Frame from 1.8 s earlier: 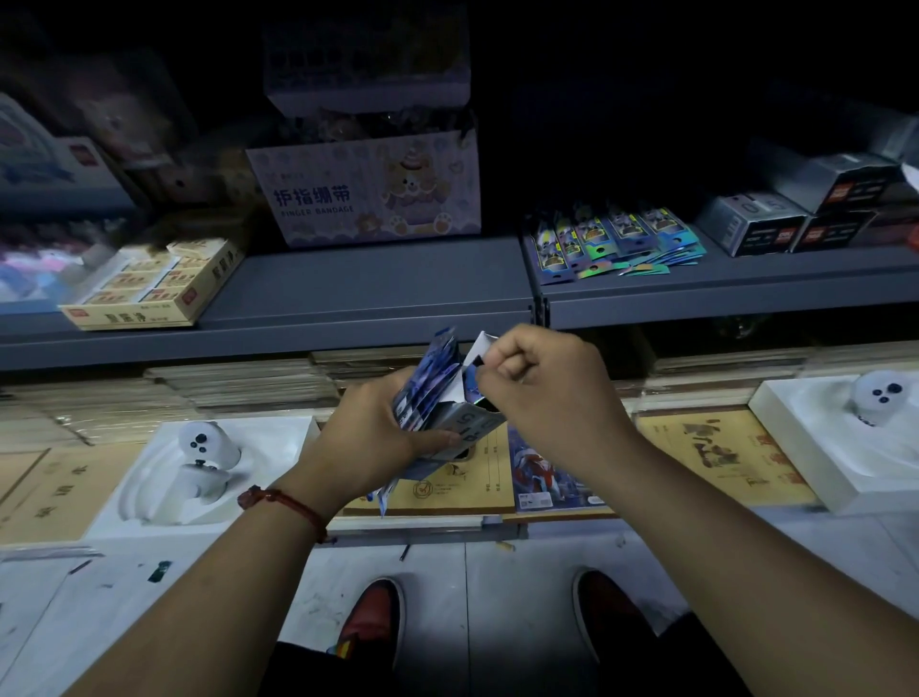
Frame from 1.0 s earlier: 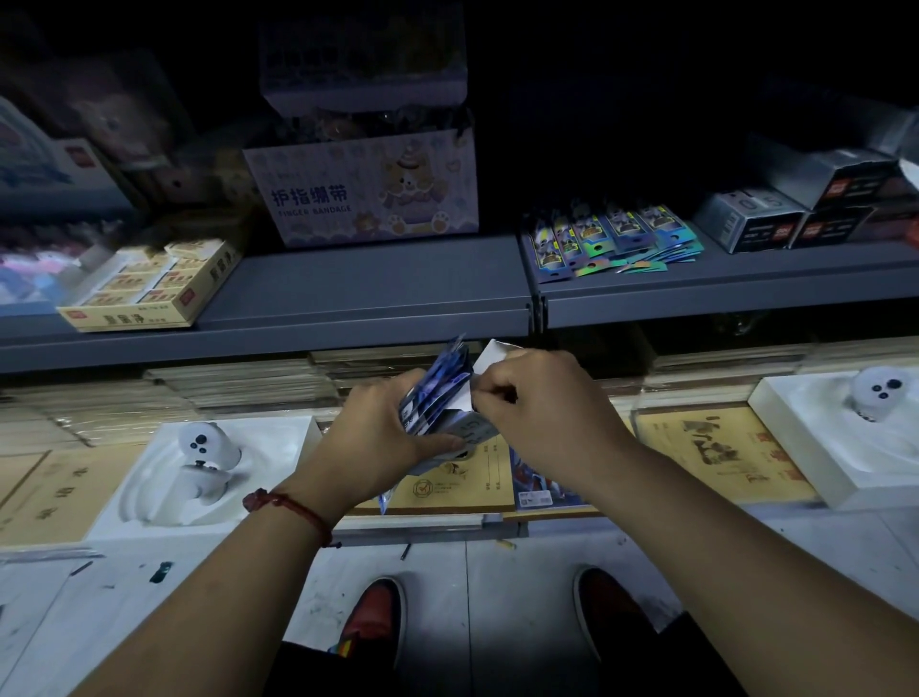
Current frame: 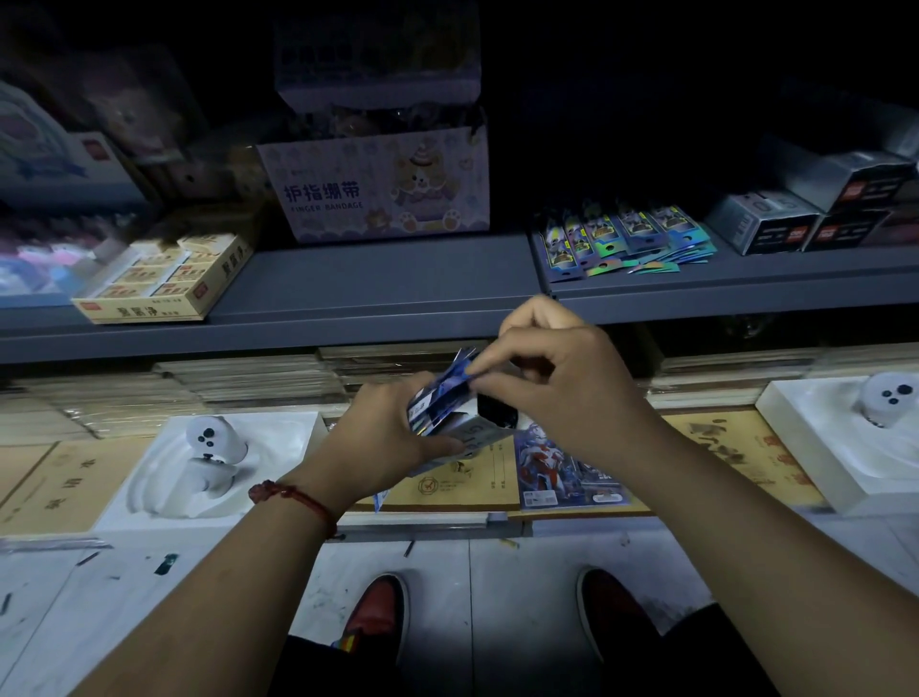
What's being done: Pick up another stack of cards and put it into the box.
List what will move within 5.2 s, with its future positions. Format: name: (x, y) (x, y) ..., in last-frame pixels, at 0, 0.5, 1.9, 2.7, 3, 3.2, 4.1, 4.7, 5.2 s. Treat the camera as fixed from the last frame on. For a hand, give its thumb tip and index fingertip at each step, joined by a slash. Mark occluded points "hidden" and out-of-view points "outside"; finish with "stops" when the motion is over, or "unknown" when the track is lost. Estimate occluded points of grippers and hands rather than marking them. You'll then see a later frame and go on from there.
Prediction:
small gray cardboard box: (471, 424) (474, 412) (454, 398) (463, 407) (465, 406) (468, 408) (468, 432) (475, 432) (469, 410)
stack of blue card packets: (437, 398) (434, 386) (410, 365) (428, 379) (432, 378) (436, 383) (441, 403) (446, 410) (432, 387)
blue and white card packet: (458, 378) (469, 340) (507, 336) (483, 381) (487, 381) hidden hidden hidden hidden
left hand: (466, 441)/(454, 404) (467, 437)/(449, 399) (454, 416)/(437, 384) (462, 424)/(445, 385) (464, 422)/(447, 383) (466, 424)/(452, 382) (466, 443)/(457, 407) (467, 450)/(461, 401) (458, 431)/(444, 384)
right hand: (474, 379)/(471, 375) (472, 337)/(488, 364) (486, 365)/(514, 384) (502, 370)/(491, 377) (505, 364)/(488, 367) (497, 371)/(482, 373) (476, 379)/(463, 376) (481, 374)/(477, 388) (498, 311)/(509, 330)

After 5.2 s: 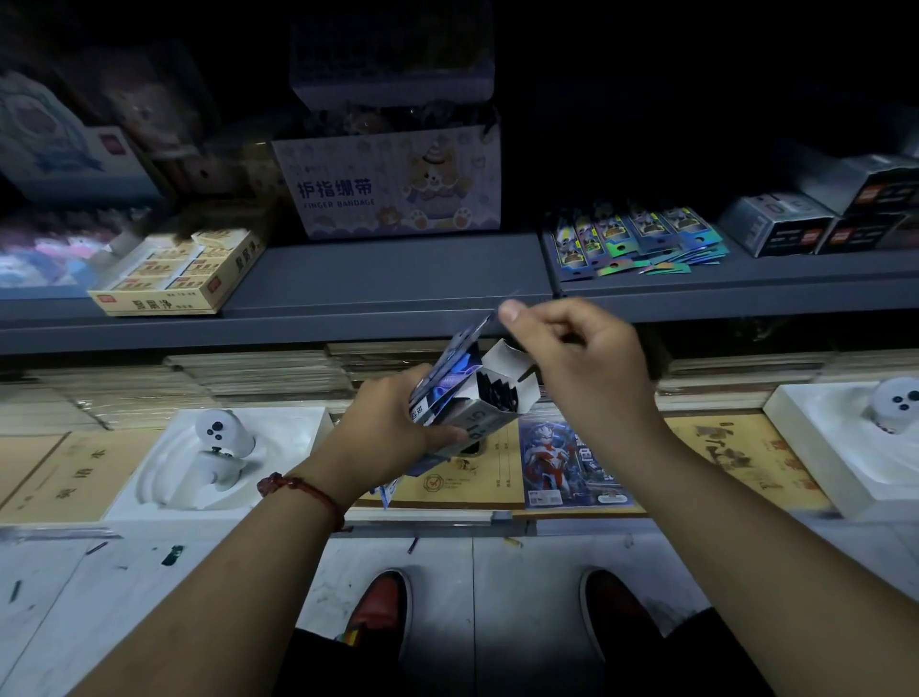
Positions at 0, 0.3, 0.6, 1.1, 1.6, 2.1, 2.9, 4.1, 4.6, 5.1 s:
small gray cardboard box: (477, 408) (482, 412) (464, 402) (464, 401) (454, 391) (470, 393) (438, 374) (466, 407) (477, 404) (469, 380)
stack of blue card packets: (441, 384) (440, 391) (423, 375) (413, 374) (406, 369) (422, 373) (393, 355) (430, 386) (441, 369) (430, 361)
blue and white card packet: (459, 354) (512, 335) (585, 287) (535, 327) (495, 346) (492, 363) (450, 346) hidden hidden hidden
blue and white card packet: hidden hidden hidden hidden hidden hidden hidden (440, 377) (484, 342) (594, 277)
left hand: (466, 428)/(453, 382) (470, 431)/(456, 386) (453, 427)/(438, 388) (456, 423)/(444, 379) (450, 422)/(441, 378) (472, 419)/(460, 367) (444, 395)/(425, 356) (474, 418)/(457, 379) (483, 412)/(464, 375) (467, 391)/(454, 350)
right hand: (509, 309)/(520, 329) (529, 308)/(544, 353) (616, 271)/(612, 319) (539, 325)/(560, 363) (502, 312)/(511, 332) (504, 346)/(511, 372) (466, 338)/(459, 344) (463, 358)/(482, 387) (475, 332)/(496, 350) (620, 255)/(627, 271)

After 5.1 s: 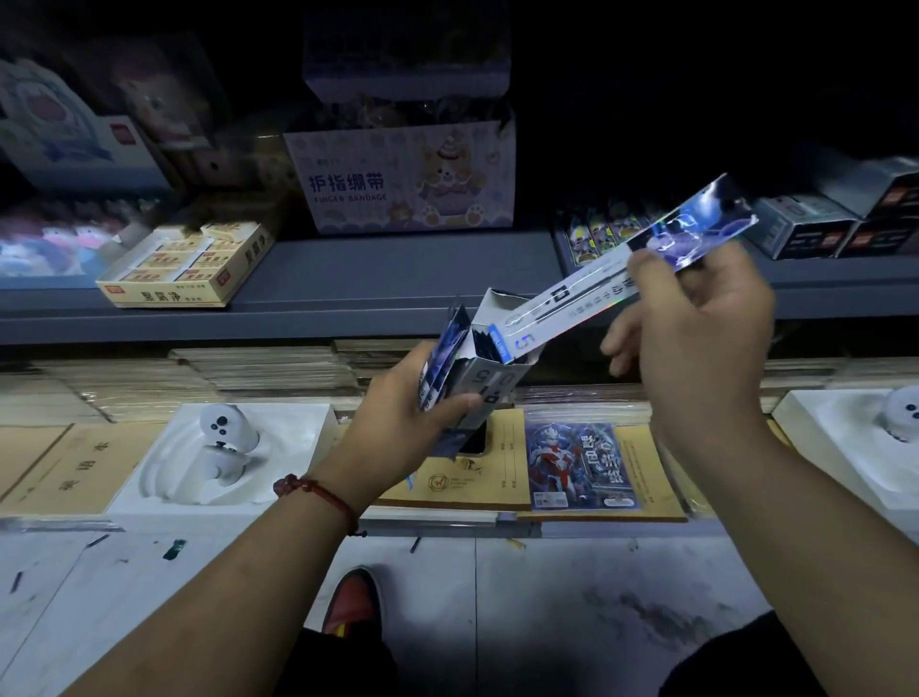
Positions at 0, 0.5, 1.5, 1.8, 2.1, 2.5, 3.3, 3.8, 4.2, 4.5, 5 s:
small gray cardboard box: (481, 379) (485, 371) (492, 369) (488, 371) (489, 367) (490, 367) (491, 368) (489, 390) (493, 396) (504, 388) (501, 395)
stack of blue card packets: (442, 359) (435, 354) (441, 362) (442, 363) (446, 361) (448, 361) (446, 358) (454, 365) (460, 373) (460, 367) (458, 365)
blue and white card packet: (615, 276) (606, 274) (516, 350) (503, 355) hidden hidden hidden hidden hidden hidden hidden
blue and white card packet: hidden hidden hidden hidden hidden hidden hidden hidden (474, 366) (482, 369) (525, 326)
left hand: (479, 390)/(466, 348) (480, 384)/(460, 344) (486, 396)/(466, 357) (481, 395)/(464, 362) (486, 395)/(470, 360) (487, 395)/(471, 360) (493, 394)/(473, 372) (500, 404)/(482, 368) (500, 406)/(485, 365) (500, 404)/(481, 361) (497, 406)/(474, 359)
right hand: (642, 254)/(648, 271) (615, 264)/(623, 285) (513, 350)/(514, 358) (527, 348)/(506, 351) (528, 341)/(502, 336) (528, 352)/(502, 361) (521, 358)/(504, 367) (481, 351)/(482, 366) (490, 352)/(477, 367) (494, 339)/(507, 353) (519, 319)/(532, 344)

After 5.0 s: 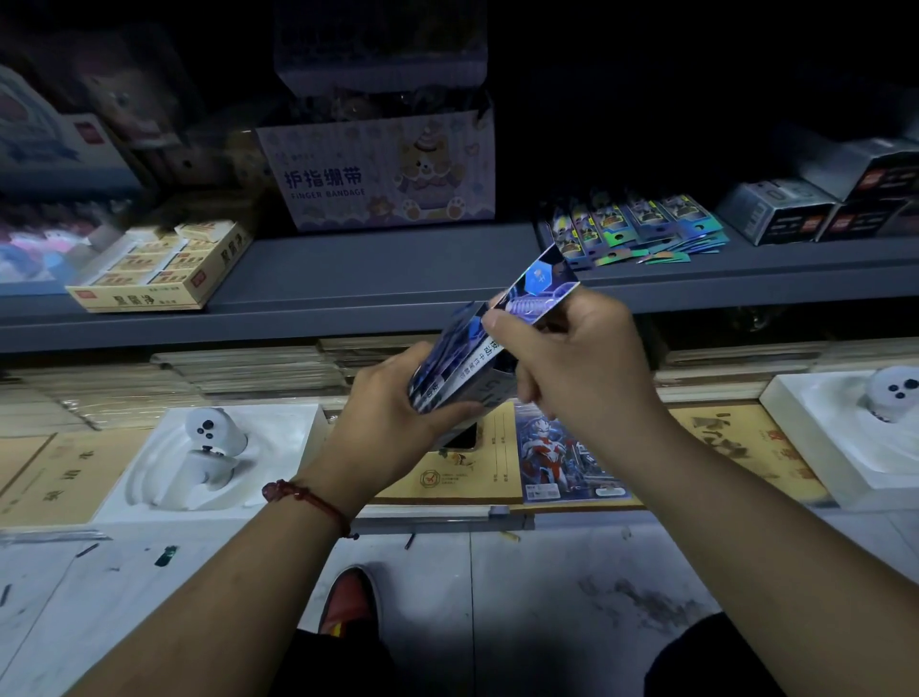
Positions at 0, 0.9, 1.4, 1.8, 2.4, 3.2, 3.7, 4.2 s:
small gray cardboard box: (485, 389) (461, 368) (463, 372) (472, 377) (472, 376) (480, 370) (463, 378) (480, 382)
stack of blue card packets: (441, 361) (413, 343) (420, 346) (433, 355) (438, 358) (445, 353) (434, 352) (430, 366)
blue and white card packet: (505, 319) (594, 267) (527, 307) (510, 339) (502, 349) hidden hidden hidden
left hand: (481, 400)/(458, 354) (456, 382)/(432, 336) (458, 387)/(437, 341) (471, 392)/(447, 346) (474, 400)/(450, 355) (477, 393)/(456, 352) (475, 396)/(449, 355) (474, 407)/(448, 356)
right hand: (499, 312)/(513, 337) (603, 239)/(605, 284) (534, 293)/(548, 306) (502, 333)/(510, 345) (498, 355)/(513, 381) (468, 392)/(472, 364) (475, 342)/(479, 326) (551, 287)/(548, 306)

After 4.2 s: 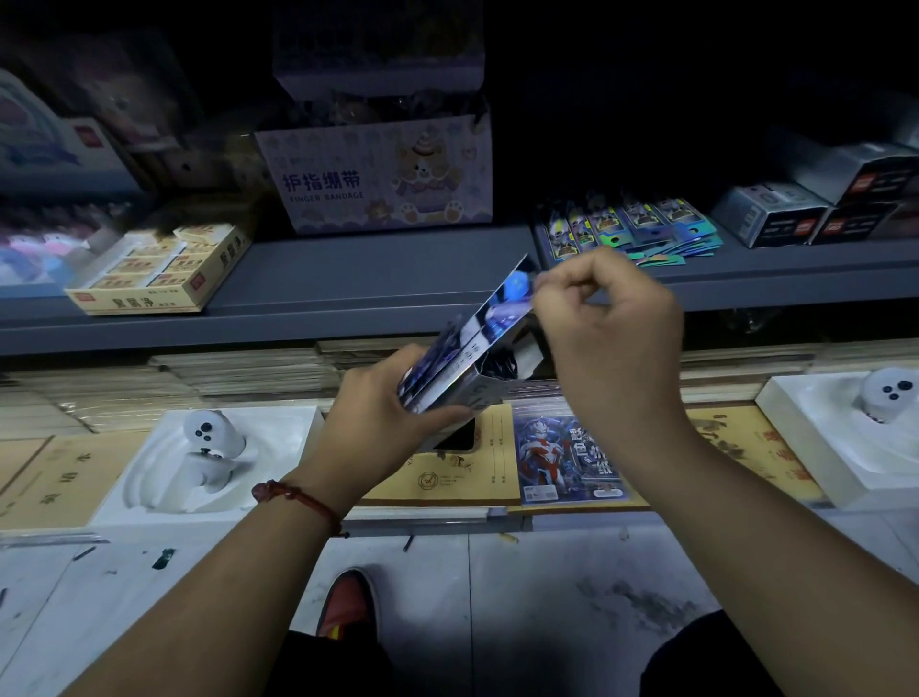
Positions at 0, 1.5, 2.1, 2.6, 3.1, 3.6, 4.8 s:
small gray cardboard box: (478, 384) (466, 371) (474, 378) (478, 371) (471, 363) (457, 380) (473, 384)
blue and white card packet: (480, 333) (507, 328) (508, 358) hidden hidden hidden hidden
left hand: (472, 408)/(446, 358) (465, 396)/(445, 345) (477, 403)/(456, 361) (487, 395)/(461, 362) (472, 391)/(459, 352) (473, 400)/(454, 360) (471, 412)/(452, 361)
right hand: (547, 289)/(544, 308) (497, 336)/(516, 361) (506, 365)/(501, 376) (488, 382)/(469, 385) (467, 376)/(476, 357) (463, 364)/(477, 358) (509, 294)/(535, 269)

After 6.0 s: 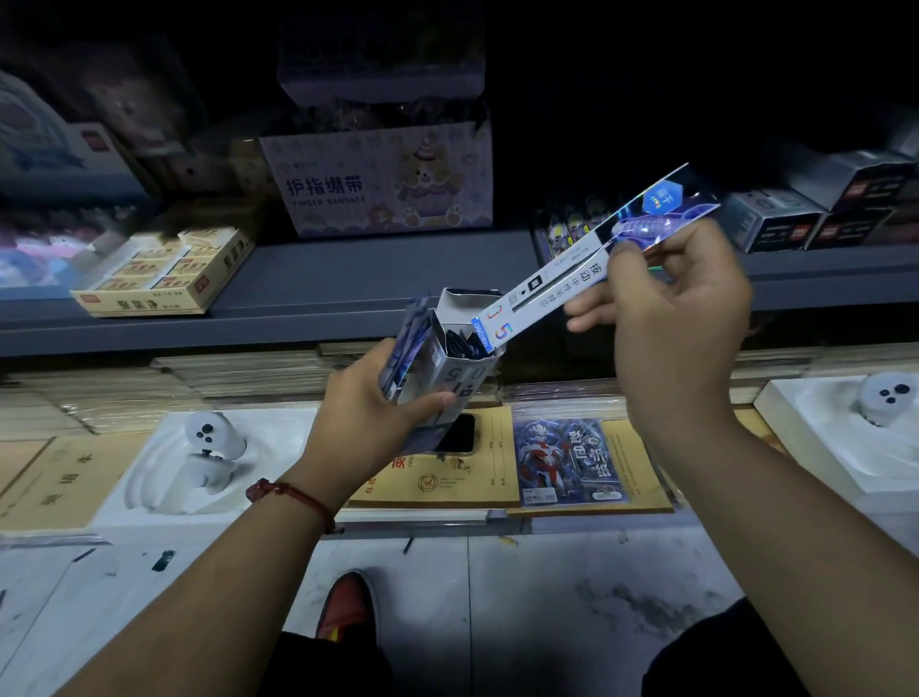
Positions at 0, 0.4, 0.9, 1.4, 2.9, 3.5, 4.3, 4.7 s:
small gray cardboard box: (452, 372) (461, 369) (465, 376) (468, 376) (470, 372) (448, 382) (465, 418) (474, 410)
stack of blue card packets: (406, 352) (412, 352) (431, 369) (433, 369) (426, 366) (391, 350) (435, 382) (435, 373)
blue and white card packet: (589, 264) (518, 292) (514, 347) (511, 344) hidden hidden hidden hidden
left hand: (453, 393)/(429, 351) (462, 394)/(436, 344) (465, 404)/(446, 365) (471, 404)/(450, 358) (467, 406)/(452, 365) (445, 408)/(426, 364) (481, 433)/(465, 386) (475, 434)/(460, 380)
right hand: (624, 253)/(624, 259) (518, 309)/(534, 334) (516, 329)/(517, 348) (513, 334)/(515, 350) (467, 419)/(448, 382) (513, 357)/(497, 349) (463, 359)/(452, 332) (508, 308)/(500, 309)

